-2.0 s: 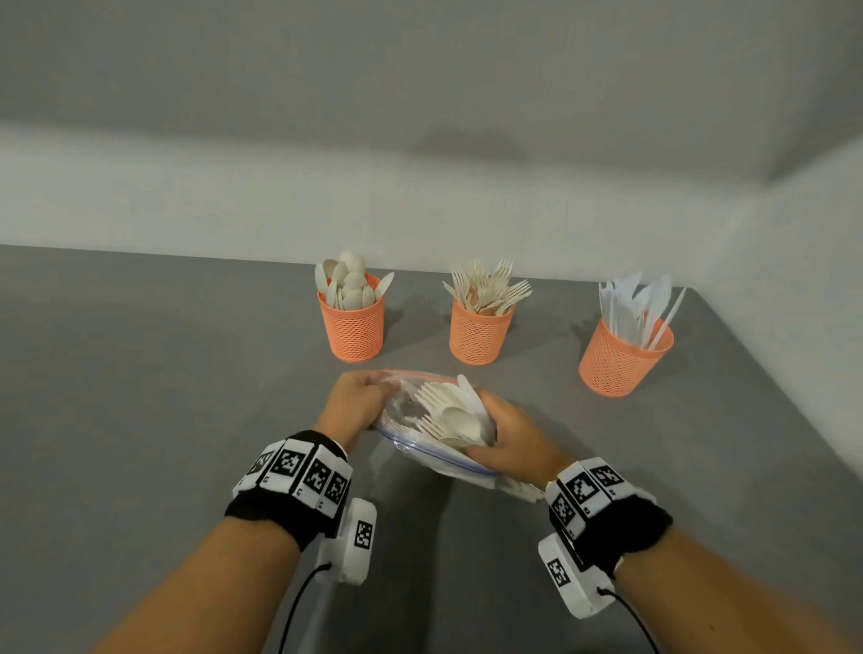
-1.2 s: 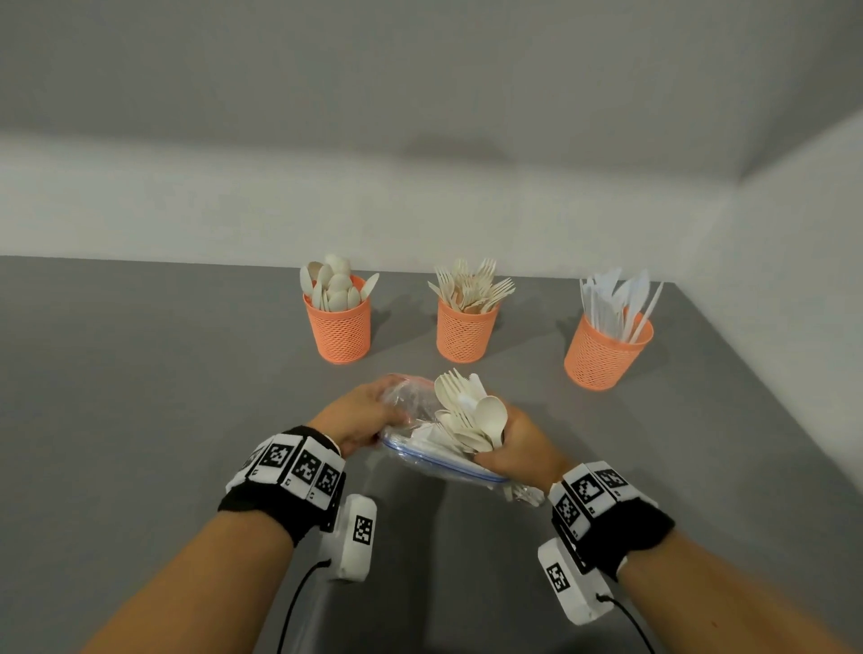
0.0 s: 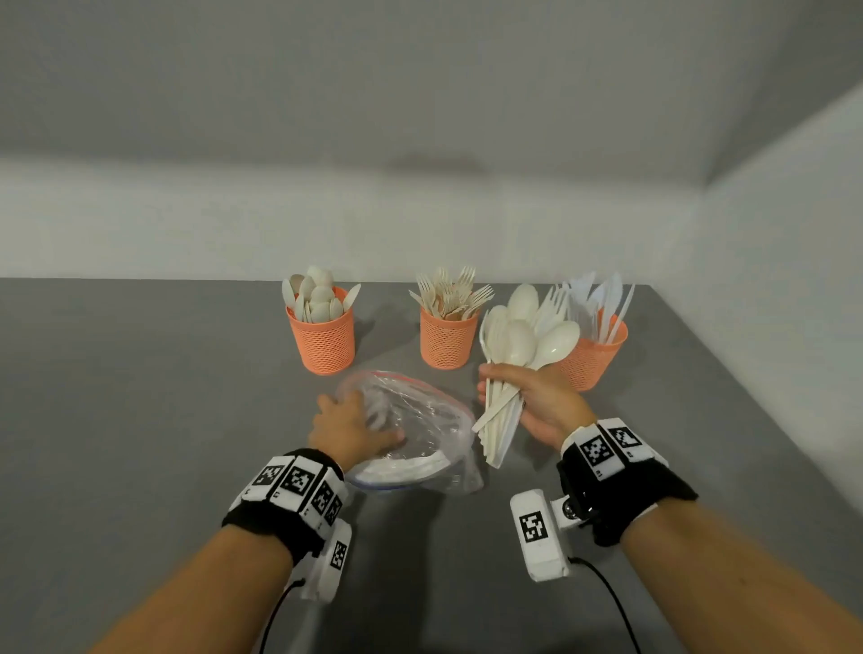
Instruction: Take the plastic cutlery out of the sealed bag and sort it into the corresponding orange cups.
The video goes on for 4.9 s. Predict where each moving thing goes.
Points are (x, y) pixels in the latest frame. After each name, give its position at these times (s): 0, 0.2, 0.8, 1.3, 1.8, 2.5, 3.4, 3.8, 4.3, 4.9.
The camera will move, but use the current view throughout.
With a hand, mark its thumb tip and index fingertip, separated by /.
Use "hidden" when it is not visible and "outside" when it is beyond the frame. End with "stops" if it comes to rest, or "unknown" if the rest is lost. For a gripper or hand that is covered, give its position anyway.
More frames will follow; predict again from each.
clear zip plastic bag: (415, 434) (412, 408) (359, 391) stops
bunch of white plastic cutlery: (515, 367) (496, 374) (440, 386) (440, 385) (395, 357) (394, 351) (419, 357) (437, 349) (447, 348) (456, 346)
few white plastic knives: hidden hidden hidden hidden hidden hidden (474, 345) (653, 246) (606, 298) hidden
left hand: (407, 434)/(362, 389) (413, 366)/(382, 358) (460, 366)/(473, 365) (474, 381)/(479, 371) (414, 336)/(430, 338) (419, 352)/(445, 340) (461, 352)/(475, 356) (463, 338)/(462, 343) (480, 343)/(481, 331) (487, 351)/(497, 336)
right hand: (479, 369)/(480, 358) (462, 387)/(463, 363) (415, 397)/(400, 391) (405, 432)/(402, 408) (422, 371)/(411, 370) (431, 361)/(428, 331) (464, 354)/(454, 338) (631, 262)/(627, 268) (600, 283)/(598, 281) (476, 310)/(468, 312)

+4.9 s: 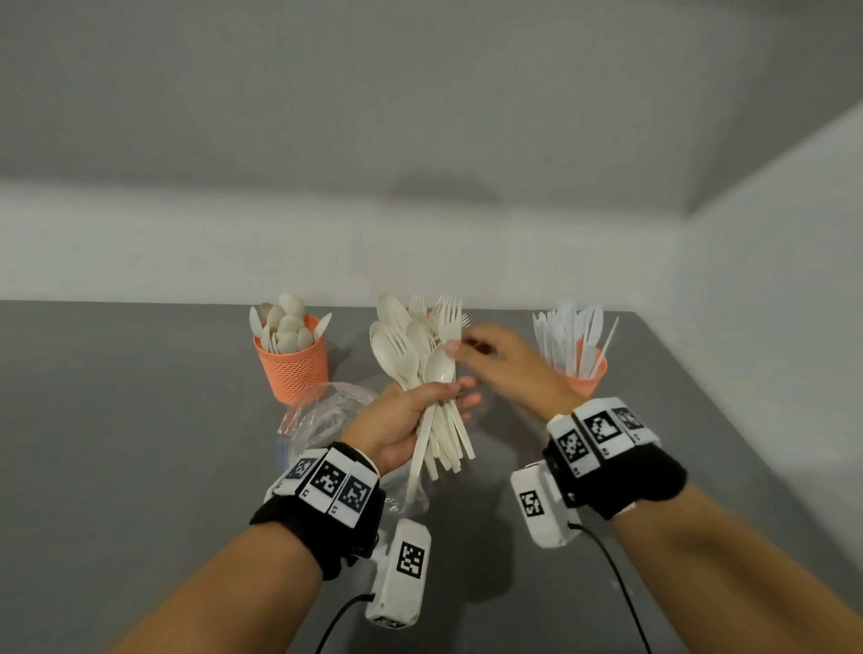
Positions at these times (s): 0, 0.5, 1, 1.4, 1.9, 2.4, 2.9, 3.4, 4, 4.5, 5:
bunch of white plastic cutlery: (427, 380) (400, 368) (382, 365) (383, 369) (383, 372) (390, 363) (359, 368) (338, 362) (326, 350) (355, 349) (426, 381)
few white plastic forks: hidden (431, 331) (410, 338) (412, 324) (458, 277) (440, 286) (458, 335) (431, 394) (476, 404) (550, 383) (597, 347)
white plastic knife: hidden hidden hidden hidden hidden hidden hidden hidden (427, 411) (518, 390) (581, 346)
left hand: (460, 386)/(471, 370) (441, 371)/(446, 357) (422, 397)/(423, 347) (424, 396)/(413, 373) (414, 393)/(403, 375) (416, 392)/(401, 358) (389, 369)/(392, 373) (365, 340)/(367, 337) (357, 328)/(361, 330) (388, 328)/(391, 326) (455, 376)/(478, 375)
right hand: (448, 344)/(441, 345) (398, 344)/(407, 343) (377, 360)/(386, 348) (397, 325)/(396, 338) (450, 249)/(435, 259) (420, 282)/(418, 299) (410, 326)/(413, 325) (390, 410)/(383, 404) (443, 417)/(445, 417) (512, 403)/(518, 393) (584, 373)/(581, 376)

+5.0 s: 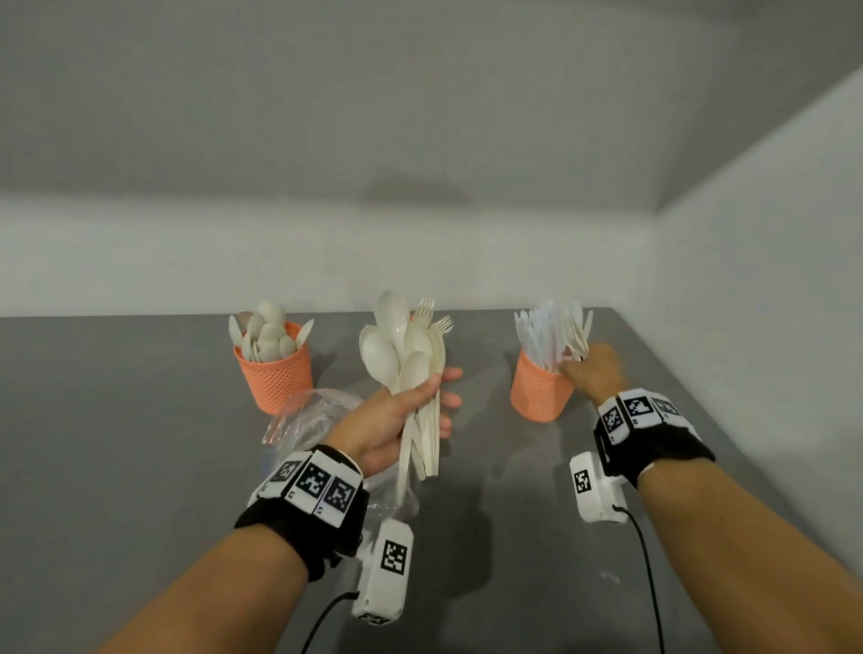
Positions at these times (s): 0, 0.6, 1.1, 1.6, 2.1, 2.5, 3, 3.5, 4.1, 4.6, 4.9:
bunch of white plastic cutlery: (411, 383) (368, 384) (278, 371) (293, 352) (303, 337) (314, 331) (320, 330) (318, 325) (325, 311) (341, 321) (332, 333)
few white plastic forks: (577, 342) (472, 300) (428, 283) (415, 323) hidden hidden hidden hidden hidden hidden hidden
white plastic fork: hidden hidden hidden hidden hidden hidden (322, 284) (418, 313) hidden hidden hidden
left hand: (439, 377)/(462, 374) (397, 382)/(411, 376) (308, 363)/(324, 354) (319, 347)/(336, 341) (332, 357)/(344, 349) (341, 361)/(332, 335) (341, 350)/(327, 326) (338, 338)/(324, 321) (336, 339)/(344, 322) (341, 339)/(347, 342) (327, 341)/(348, 328)
right hand: (565, 369)/(562, 372) (458, 287)/(454, 279) (409, 269)/(413, 264) (426, 289)/(414, 299) (276, 346)/(285, 336) (309, 335)/(307, 321) (327, 275)/(325, 279) (412, 303)/(421, 302) (283, 322)/(308, 326) (314, 315)/(311, 328) (302, 326)/(303, 336)

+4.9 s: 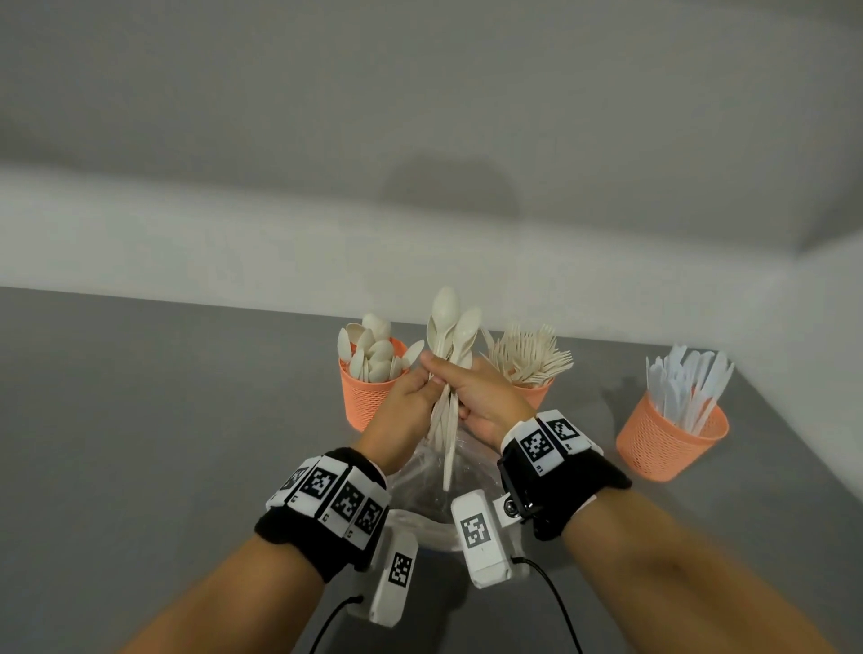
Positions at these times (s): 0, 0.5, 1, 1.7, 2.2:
bunch of white plastic cutlery: (449, 364) (490, 261) (404, 296) (398, 331) (382, 353)
left hand: (444, 373)/(468, 361) (384, 385)/(330, 321) (406, 377)/(349, 311) (409, 382)/(356, 315) (410, 388)/(358, 325)
right hand: (418, 353)/(414, 362) (462, 249)/(469, 252) (380, 294)/(396, 276) (403, 303)/(379, 269) (371, 314)/(389, 292)

